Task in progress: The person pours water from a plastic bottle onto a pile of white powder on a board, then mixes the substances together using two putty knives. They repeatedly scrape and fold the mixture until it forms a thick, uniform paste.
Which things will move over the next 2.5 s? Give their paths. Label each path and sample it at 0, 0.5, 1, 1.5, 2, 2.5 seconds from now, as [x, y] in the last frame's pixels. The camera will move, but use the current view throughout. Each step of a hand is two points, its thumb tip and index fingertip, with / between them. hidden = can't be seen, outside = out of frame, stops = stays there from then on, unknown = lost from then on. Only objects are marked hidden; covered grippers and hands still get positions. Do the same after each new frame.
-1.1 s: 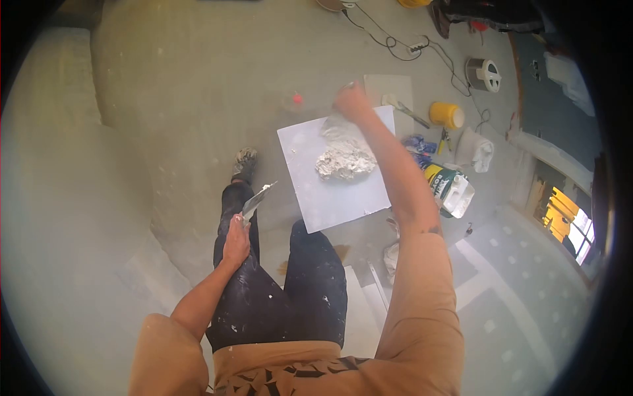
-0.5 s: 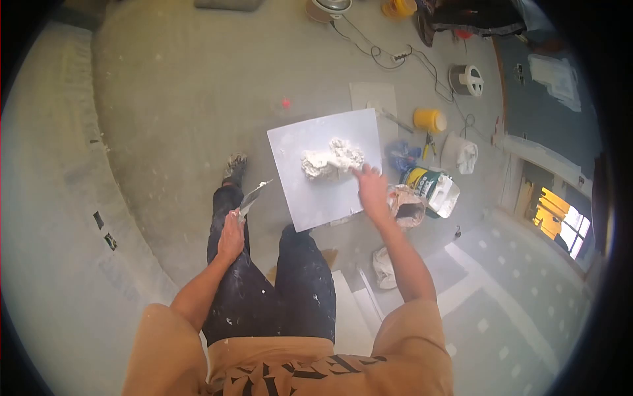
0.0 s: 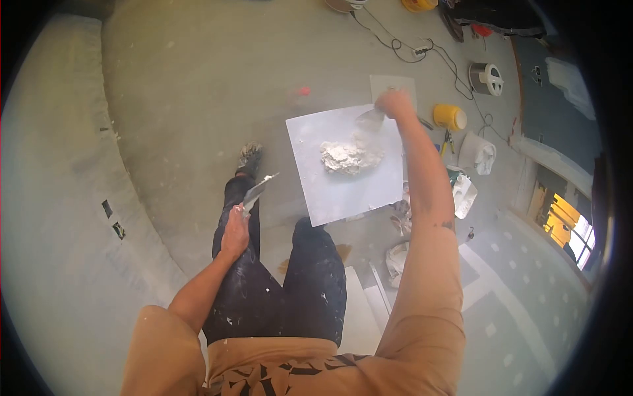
wide metal putty knife: [254, 194] [260, 185] [265, 186] [265, 173] [256, 150] [266, 180]
paste-coated putty knife with yellow-black handle: [371, 120] [368, 174] [330, 206] [299, 194] [326, 156] [317, 179]
left hand: [247, 215]/[242, 205] [252, 206]/[247, 194] [255, 204]/[252, 191] [253, 192]/[249, 180] [242, 172]/[238, 157] [248, 197]/[247, 184]
right hand: [382, 101]/[381, 102] [377, 194]/[373, 181] [324, 225]/[328, 214] [299, 212]/[305, 201] [317, 169]/[326, 160] [309, 189]/[314, 183]

